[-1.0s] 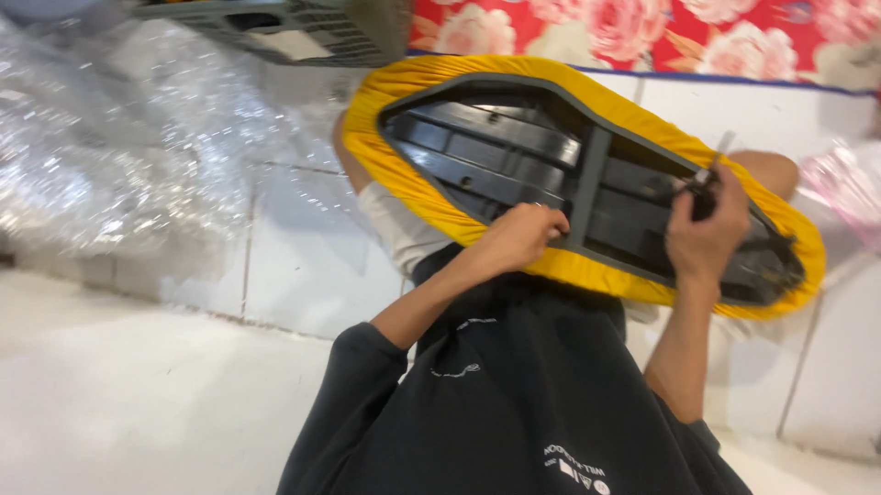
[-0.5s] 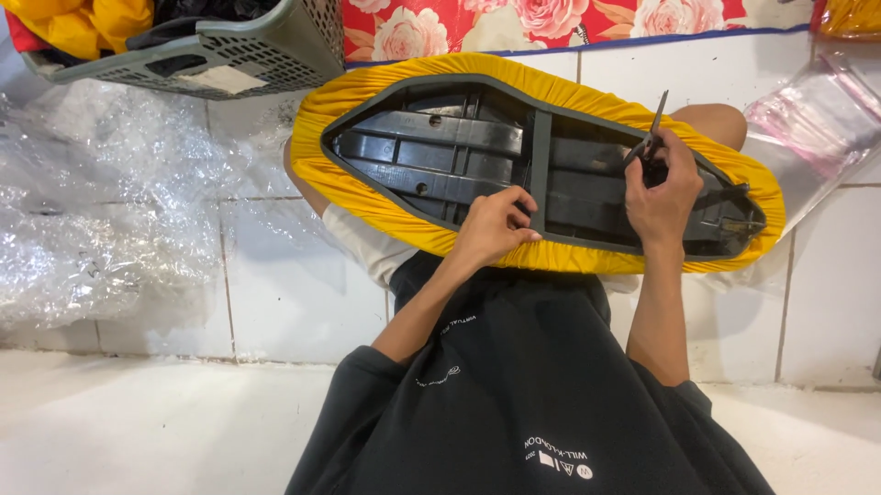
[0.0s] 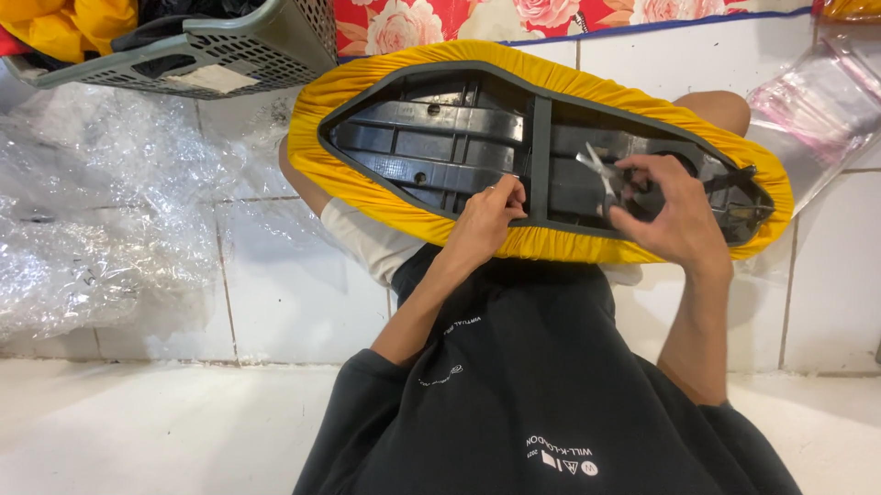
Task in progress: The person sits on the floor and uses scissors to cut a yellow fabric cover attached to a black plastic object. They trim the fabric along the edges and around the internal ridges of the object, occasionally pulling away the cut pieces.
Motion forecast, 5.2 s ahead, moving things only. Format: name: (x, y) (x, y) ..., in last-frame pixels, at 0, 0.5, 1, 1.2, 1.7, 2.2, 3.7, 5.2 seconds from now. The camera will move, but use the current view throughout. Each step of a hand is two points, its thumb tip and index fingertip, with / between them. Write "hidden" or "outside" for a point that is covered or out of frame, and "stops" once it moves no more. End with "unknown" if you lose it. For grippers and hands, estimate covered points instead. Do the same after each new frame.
black-handled scissors: (610, 179) (575, 229) (586, 219) (587, 217) (566, 145) (585, 211) hidden (624, 179)
left hand: (517, 208)/(519, 204) (519, 205)/(526, 198) (516, 205)/(518, 204) (514, 211)/(515, 209) (517, 213)/(522, 209) (508, 216)/(534, 216) (512, 225)/(546, 210) (245, 119)/(239, 119)
right hand: (613, 212)/(619, 167) (586, 253)/(586, 221) (595, 242)/(596, 212) (595, 243)/(596, 211) (625, 151)/(570, 126) (605, 226)/(581, 191) (532, 218)/(571, 220) (622, 185)/(625, 175)

